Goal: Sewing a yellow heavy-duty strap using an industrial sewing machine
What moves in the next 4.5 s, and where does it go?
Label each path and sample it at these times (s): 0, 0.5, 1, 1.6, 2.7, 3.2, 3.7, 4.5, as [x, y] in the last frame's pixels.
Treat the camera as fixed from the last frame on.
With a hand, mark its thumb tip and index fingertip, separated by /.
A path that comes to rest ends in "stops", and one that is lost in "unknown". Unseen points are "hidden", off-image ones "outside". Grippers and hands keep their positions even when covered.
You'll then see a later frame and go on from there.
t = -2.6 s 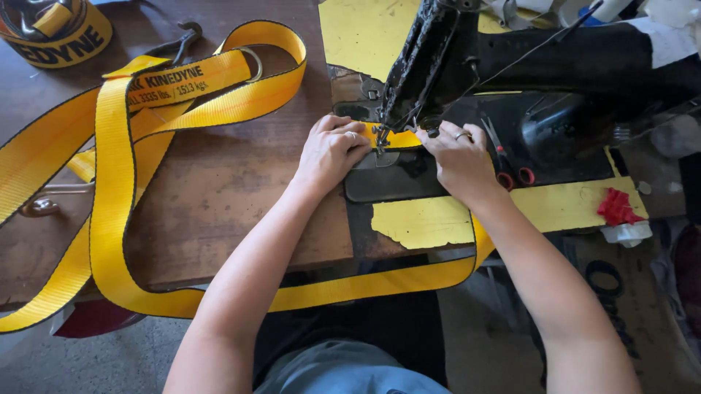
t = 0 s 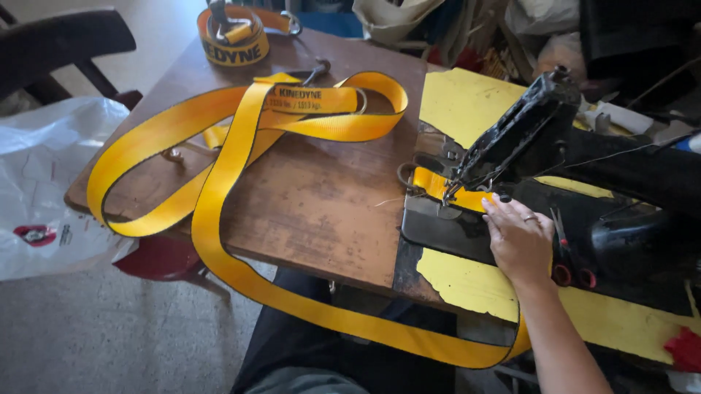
long yellow webbing strap with metal end ring: [466, 198] [471, 198] [471, 206] [464, 212] [423, 215] [429, 212] stops

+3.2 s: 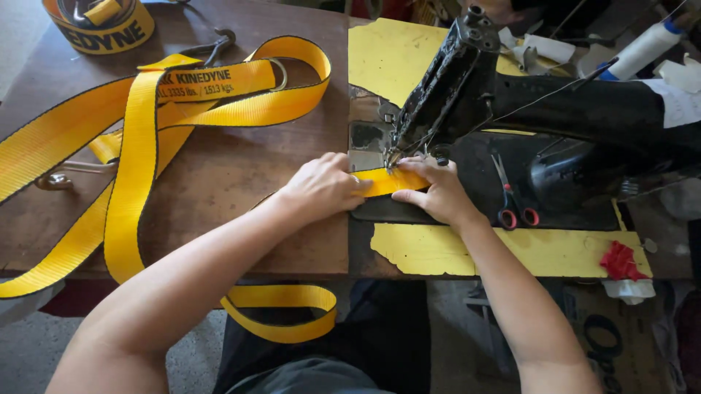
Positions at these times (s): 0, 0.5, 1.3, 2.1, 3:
left hand: [362, 202]/[366, 185] [375, 204]/[376, 193] [372, 201]/[378, 190] [371, 198]/[377, 189] [372, 190]/[376, 183]

